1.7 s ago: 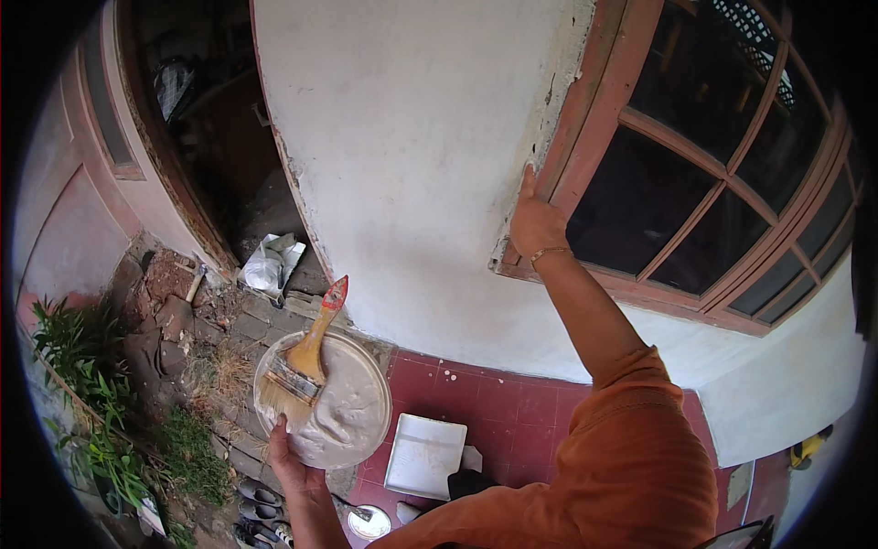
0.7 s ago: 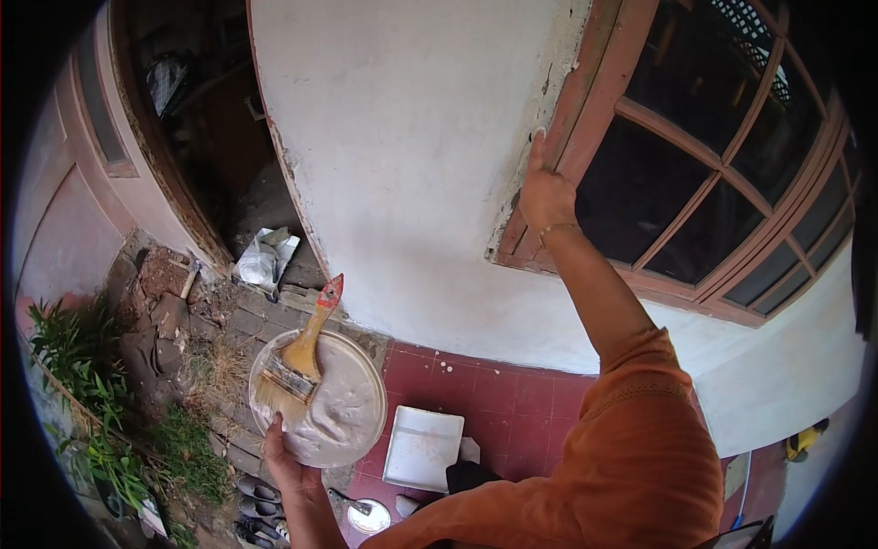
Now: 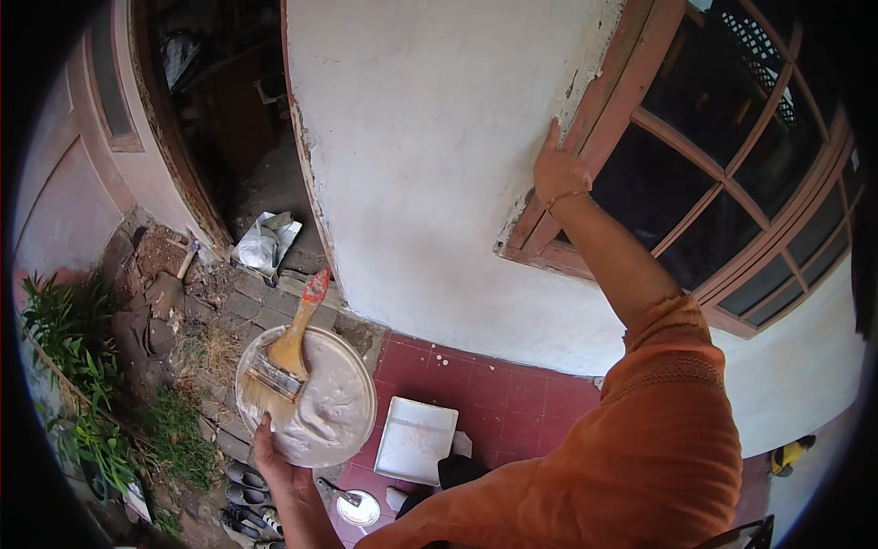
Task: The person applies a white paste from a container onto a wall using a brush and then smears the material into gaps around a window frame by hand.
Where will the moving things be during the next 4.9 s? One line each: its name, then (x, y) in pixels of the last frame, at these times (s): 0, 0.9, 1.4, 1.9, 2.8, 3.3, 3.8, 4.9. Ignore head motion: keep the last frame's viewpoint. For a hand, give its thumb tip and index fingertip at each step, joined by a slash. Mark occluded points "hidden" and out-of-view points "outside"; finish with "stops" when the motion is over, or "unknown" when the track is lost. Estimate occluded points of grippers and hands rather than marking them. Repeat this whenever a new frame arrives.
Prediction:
right hand: (549, 169)/(558, 125) (538, 182)/(551, 139) (562, 188)/(563, 142) (549, 180)/(564, 130) (557, 140)/(575, 93) (544, 136)/(575, 87) (547, 121)/(575, 78) (566, 122)/(576, 80)

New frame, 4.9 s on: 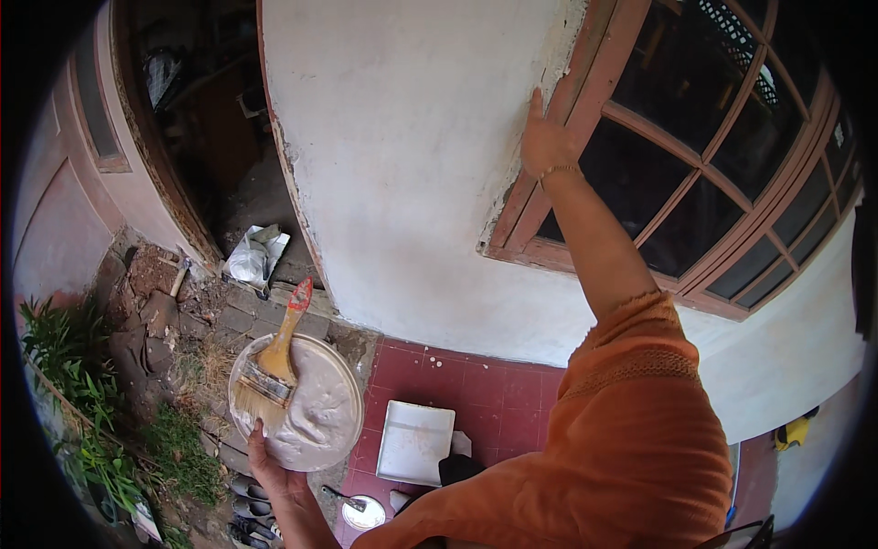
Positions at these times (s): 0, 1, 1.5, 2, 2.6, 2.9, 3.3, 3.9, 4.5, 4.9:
round plastic lid of white paste: (296, 402) (292, 407) (291, 413) (268, 429) (289, 435) (293, 433) (296, 435) (303, 429) (284, 431) (286, 436)
wooden paintbrush with red-tipped handle: (276, 355) (271, 361) (268, 365) (239, 382) (257, 396) (264, 396) (266, 399) (278, 398) (255, 396) (259, 403)
left hand: (253, 422)/(261, 401) (250, 430)/(258, 407) (247, 434)/(255, 412) (228, 453)/(232, 432) (264, 449)/(267, 433) (270, 446)/(274, 431) (274, 445)/(277, 433) (275, 438)/(278, 430) (255, 449)/(257, 433) (257, 454)/(261, 439)
right hand: (535, 126)/(544, 86) (510, 105)/(526, 90) (524, 140)/(533, 104) (491, 317)/(493, 304) (446, 397)/(468, 380) unknown

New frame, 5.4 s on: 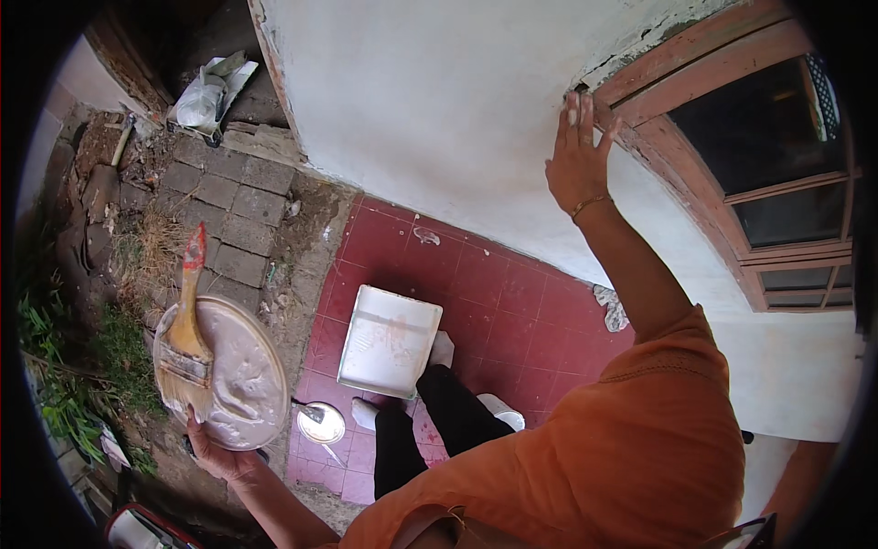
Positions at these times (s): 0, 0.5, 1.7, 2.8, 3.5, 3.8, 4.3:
round plastic lid of white paste: (222, 373) (293, 314) (353, 243) hidden (300, 294) (297, 300) (291, 308)
wooden paintbrush with red-tipped handle: (185, 331) (280, 249) (346, 180) hidden (274, 240) (267, 248) (264, 262)
left hand: (186, 412)/(190, 384) (236, 346)/(243, 315) (306, 262)/(306, 239) unknown
right hand: (558, 147)/(573, 105) (470, 277)/(479, 196) (513, 214)/(480, 196) (585, 117)/(579, 82) (564, 113)/(566, 85) (567, 125)/(568, 98) (570, 117)/(556, 90)

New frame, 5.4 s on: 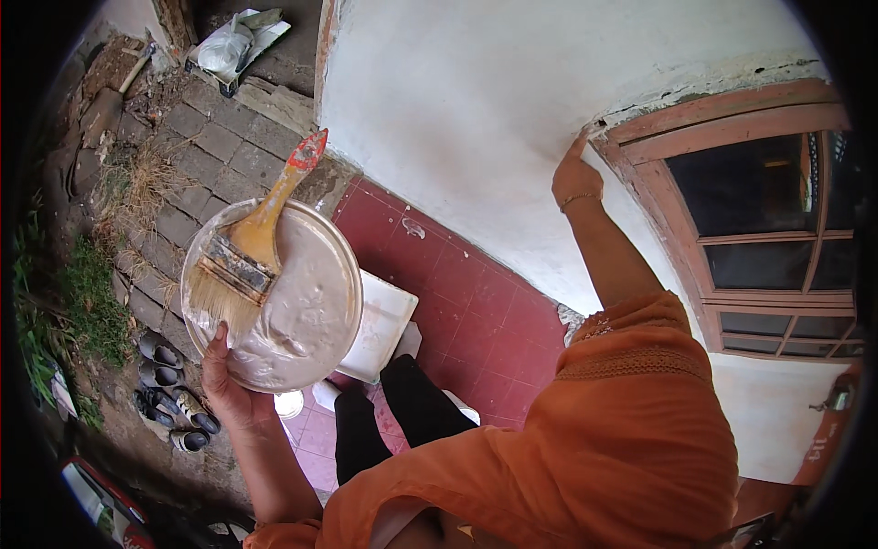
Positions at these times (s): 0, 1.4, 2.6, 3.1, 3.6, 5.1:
round plastic lid of white paste: (272, 295) (263, 299) (374, 266) (413, 225) (410, 221) (415, 217)
wooden paintbrush with red-tipped handle: (255, 233) (246, 237) (391, 179) (434, 139) (422, 146) (428, 145)
left hand: (214, 331)/(228, 304) (206, 335)/(219, 304) (303, 283)/(304, 244) (358, 242)/(356, 204) (357, 228)/(352, 199) (367, 225)/(359, 193)
right hand: (570, 167)/(595, 129) (586, 172)/(603, 125) (490, 372)/(502, 259) (467, 333)/(480, 224) (550, 293)/(519, 238) (630, 237)/(608, 189)

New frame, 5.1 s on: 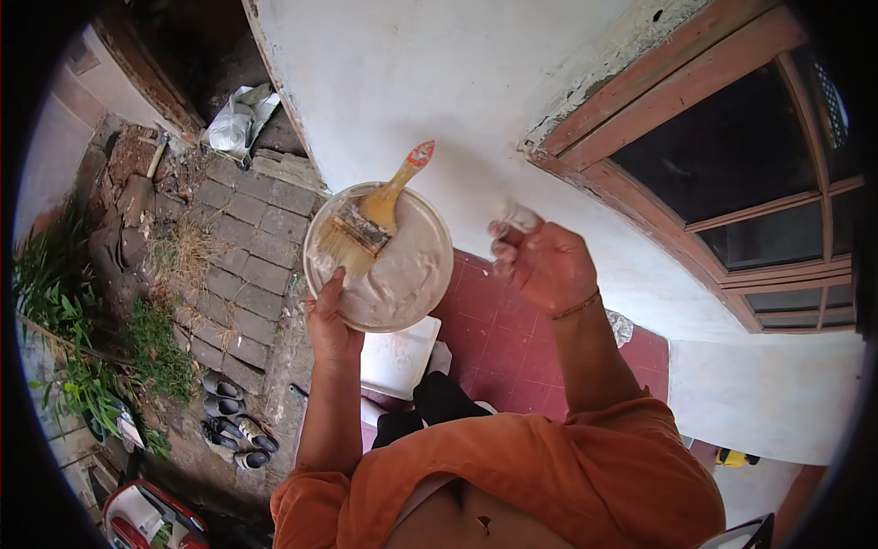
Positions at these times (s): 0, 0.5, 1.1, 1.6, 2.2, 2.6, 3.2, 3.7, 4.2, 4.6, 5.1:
round plastic lid of white paste: (379, 257) (350, 274) (339, 283) (332, 290) (334, 287) (327, 289) (319, 293) stops
wooden paintbrush with red-tipped handle: (377, 206) (343, 222) (333, 235) (326, 241) (329, 238) (319, 238) stops
left hand: (345, 268)/(340, 247) (307, 289)/(310, 268) (298, 299)/(301, 279) (291, 306)/(296, 287) (292, 301)/(297, 283) (284, 307)/(290, 287) (275, 311)/(282, 288) unknown
right hand: (532, 239)/(500, 207) (537, 161)/(527, 147) (500, 176)/(532, 142) (508, 192)/(528, 160) (552, 181)/(534, 151) (549, 187)/(554, 152) (536, 185)/(552, 148) (535, 181)/(552, 149) (529, 175)/(544, 139) (533, 167)/(547, 132) (543, 145)/(565, 107)

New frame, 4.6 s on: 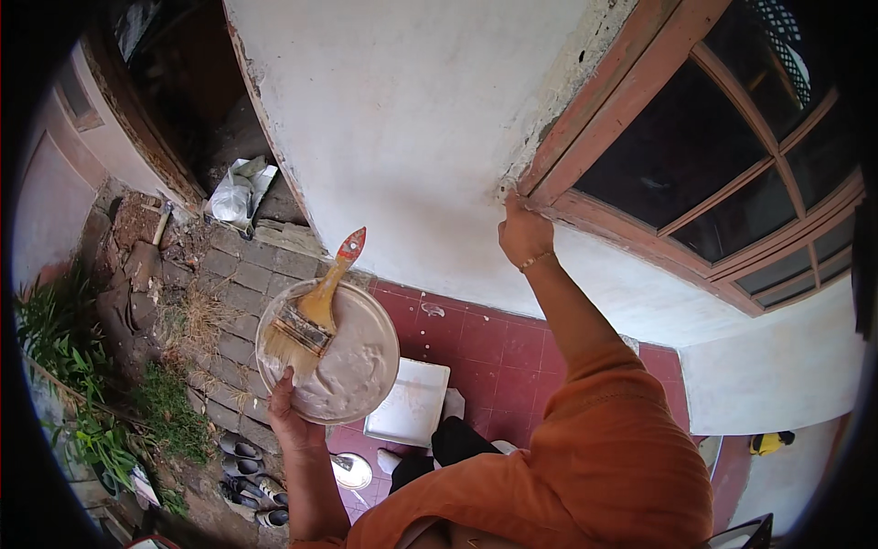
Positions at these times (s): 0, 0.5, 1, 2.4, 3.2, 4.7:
right hand: (508, 210)/(516, 175) (514, 188)/(527, 148) (492, 186)/(519, 149) (518, 189)/(525, 159) (508, 188)/(512, 157) (494, 204)/(505, 167)

